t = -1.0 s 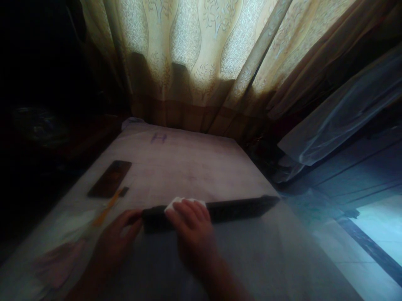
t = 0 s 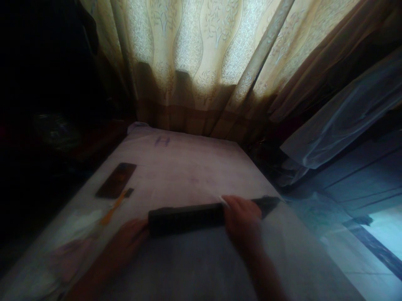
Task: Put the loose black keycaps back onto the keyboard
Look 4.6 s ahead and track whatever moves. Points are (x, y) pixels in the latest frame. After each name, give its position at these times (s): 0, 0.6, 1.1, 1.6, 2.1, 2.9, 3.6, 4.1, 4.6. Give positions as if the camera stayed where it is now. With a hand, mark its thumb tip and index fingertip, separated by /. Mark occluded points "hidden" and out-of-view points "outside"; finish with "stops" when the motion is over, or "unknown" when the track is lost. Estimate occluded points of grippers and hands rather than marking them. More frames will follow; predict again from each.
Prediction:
black keyboard: (211, 216) (215, 218) (197, 212) (176, 189) (208, 181) (236, 191) (299, 196) (286, 193) (269, 190)
white cleaning wipe: (226, 201) hidden hidden hidden hidden (240, 179) (339, 208) (314, 198) (314, 195)
left hand: (146, 229)/(152, 227) (149, 230)/(154, 225) (136, 232)/(141, 224) unknown
right hand: (228, 205)/(222, 198) (222, 215)/(213, 211) (203, 202)/(197, 201) (197, 178)/(190, 175) (240, 180)/(232, 177) (245, 190)/(241, 178) (303, 230)/(330, 219) (305, 214)/(295, 202) (309, 211)/(299, 202)

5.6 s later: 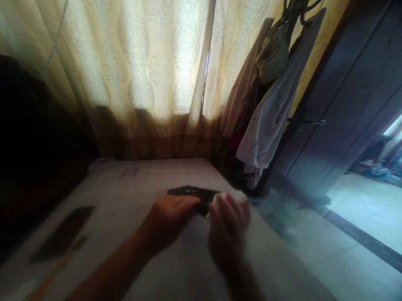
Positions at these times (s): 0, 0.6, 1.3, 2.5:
black keyboard: (197, 197) (202, 205) (197, 207) (161, 237)
white cleaning wipe: (229, 199) hidden hidden (231, 221)
left hand: (196, 210)/(200, 203) (183, 210)/(188, 199) (176, 201)/(178, 198) (159, 239)/(156, 233)
right hand: (217, 219)/(205, 208) (225, 219)/(215, 217) (248, 224)/(249, 217) (237, 210)/(234, 201)

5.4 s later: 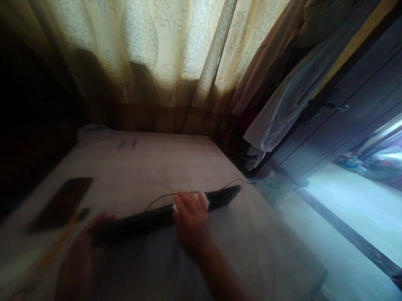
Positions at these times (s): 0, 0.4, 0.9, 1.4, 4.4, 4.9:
black keyboard: (172, 217) (176, 214) (181, 210) (183, 210) (162, 238) (162, 236)
white cleaning wipe: (191, 201) (185, 201) (162, 204) (119, 217) (226, 207) (224, 211)
left hand: (86, 232)/(103, 218) (87, 233)/(102, 219) (90, 233)/(99, 224) (90, 234)/(102, 224) (83, 228)/(91, 235) unknown
right hand: (179, 210)/(175, 198) (185, 210)/(181, 198) (163, 211)/(160, 204) (118, 225)/(115, 220) (230, 202)/(228, 209) (230, 198)/(226, 206)

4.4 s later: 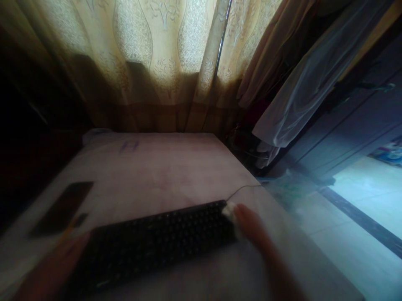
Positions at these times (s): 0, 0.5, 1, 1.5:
white cleaning wipe: (230, 212) (227, 218) (227, 200) (225, 205)
right hand: (234, 207)/(232, 214) (234, 203)/(230, 212) (230, 197)/(225, 193) (227, 206)/(221, 204)

